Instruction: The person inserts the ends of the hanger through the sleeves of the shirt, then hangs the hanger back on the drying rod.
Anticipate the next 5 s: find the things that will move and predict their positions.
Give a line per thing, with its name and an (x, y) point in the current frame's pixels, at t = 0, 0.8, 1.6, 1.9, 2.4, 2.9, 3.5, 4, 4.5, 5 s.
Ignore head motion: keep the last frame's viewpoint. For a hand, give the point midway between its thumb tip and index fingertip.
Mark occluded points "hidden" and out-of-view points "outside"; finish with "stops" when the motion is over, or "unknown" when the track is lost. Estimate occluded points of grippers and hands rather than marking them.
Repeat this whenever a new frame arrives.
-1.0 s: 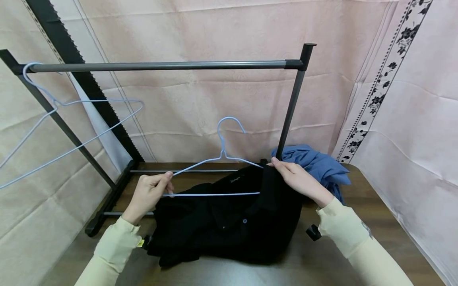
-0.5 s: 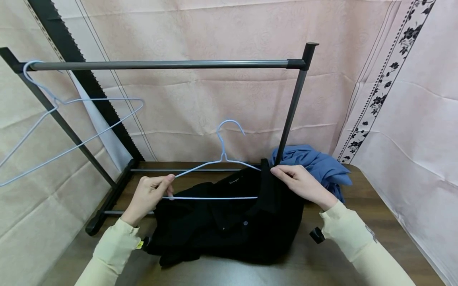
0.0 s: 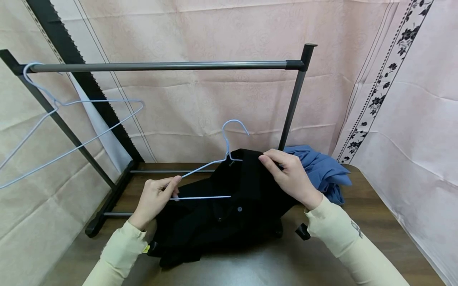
light blue wire hanger: (228, 160) (212, 148) (210, 146) (217, 150) (224, 153) (238, 159) (248, 159) (251, 160) (259, 153) (273, 137)
black button-up shirt: (225, 211) (222, 203) (225, 202) (226, 203) (228, 206) (230, 211) (232, 213) (233, 214) (232, 213) (235, 204)
left hand: (178, 186) (164, 183) (162, 182) (166, 184) (170, 184) (181, 184) (189, 186) (193, 185) (164, 162) (200, 173)
right hand: (258, 162) (273, 155) (291, 152) (287, 150) (267, 147) (254, 164) (252, 159) (250, 166) (254, 158) (266, 141)

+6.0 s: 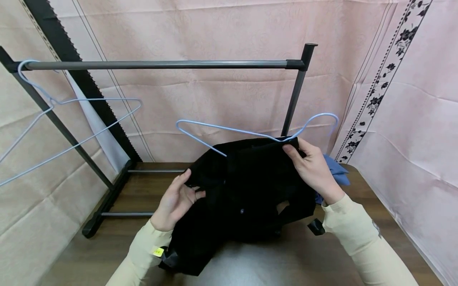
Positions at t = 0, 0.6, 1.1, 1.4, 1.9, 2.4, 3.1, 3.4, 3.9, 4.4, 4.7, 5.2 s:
light blue wire hanger: (286, 140) (283, 160) (281, 166) (276, 166) (278, 159) (276, 168) (267, 177) (268, 170) (268, 169) (264, 178) (259, 179) (252, 176)
black button-up shirt: (235, 199) (228, 201) (227, 202) (226, 203) (229, 202) (227, 207) (227, 210) (229, 210) (232, 211) (227, 214) stops
left hand: (191, 173) (171, 157) (164, 160) (163, 170) (202, 195) (179, 160) (180, 171) (199, 170) (212, 188) (214, 180) (213, 191) (211, 189)
right hand: (282, 149) (284, 171) (278, 175) (274, 175) (274, 168) (271, 173) (265, 183) (267, 177) (267, 175) (263, 181) (258, 182) (255, 178)

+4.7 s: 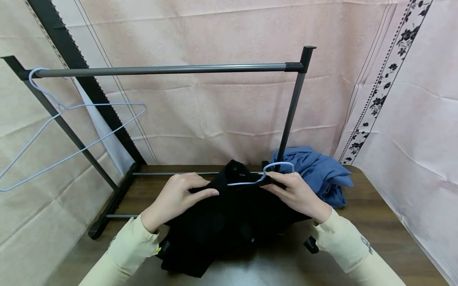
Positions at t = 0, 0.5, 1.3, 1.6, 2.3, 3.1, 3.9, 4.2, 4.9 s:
light blue wire hanger: (261, 180) (253, 177) (222, 158) (223, 165) (215, 149) (217, 144) (226, 144) (221, 151) (205, 137)
black button-up shirt: (229, 216) (227, 213) (225, 206) (224, 208) (219, 202) (221, 200) (225, 203) (225, 205) (222, 198)
left hand: (215, 193) (213, 190) (184, 177) (183, 180) (177, 168) (178, 169) (162, 184) (165, 187) (157, 181)
right hand: (260, 183) (257, 179) (275, 172) (285, 160) (278, 162) (283, 161) (293, 160) (289, 164) (289, 173)

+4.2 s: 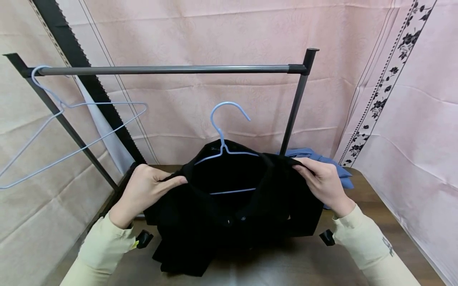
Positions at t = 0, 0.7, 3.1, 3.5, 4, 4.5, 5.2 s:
light blue wire hanger: (224, 151) (208, 138) (139, 112) (133, 101) (115, 95) (116, 97) (130, 86)
black button-up shirt: (228, 205) (223, 198) (190, 181) (182, 173) (170, 170) (169, 173) (179, 166)
left hand: (167, 187) (159, 181) (111, 165) (104, 160) (91, 154) (94, 154) (107, 147)
right hand: (292, 165) (291, 175) unknown

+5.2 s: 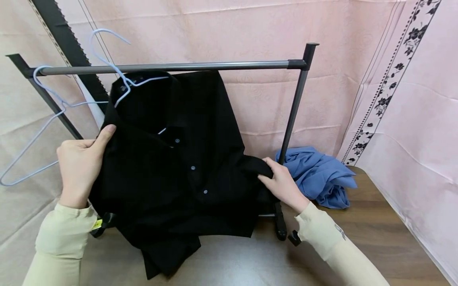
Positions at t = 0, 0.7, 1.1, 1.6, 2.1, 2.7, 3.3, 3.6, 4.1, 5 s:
light blue wire hanger: (129, 85) (194, 94) (208, 102) (224, 103) (239, 103) stops
black button-up shirt: (177, 167) (202, 176) (212, 179) (220, 179) (230, 176) (218, 180) stops
left hand: (106, 147) (162, 145) (173, 149) (189, 152) (207, 153) (217, 138) (296, 165) (309, 167) (306, 171) (304, 180)
right hand: (255, 171) (257, 167) (255, 170) (255, 170) (256, 170) (266, 169) (328, 140) (332, 147) (328, 167) (335, 174)

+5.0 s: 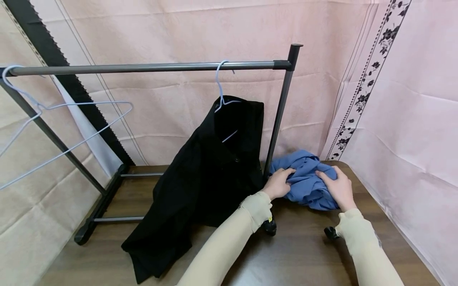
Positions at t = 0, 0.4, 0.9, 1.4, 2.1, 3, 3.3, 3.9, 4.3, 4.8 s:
blue button-up shirt: (306, 180) (319, 187) (289, 191) (270, 218) (267, 231) (265, 204) (270, 206) (285, 235) (281, 239) (284, 243)
left hand: (291, 177) (300, 174) (273, 174) (261, 217) (247, 253) (206, 218) (194, 213) (221, 257) (208, 250) (235, 254)
right hand: (320, 170) (334, 161) (316, 156) (290, 198) (260, 194) (294, 170) (327, 169) (343, 203) (298, 198) (288, 223)

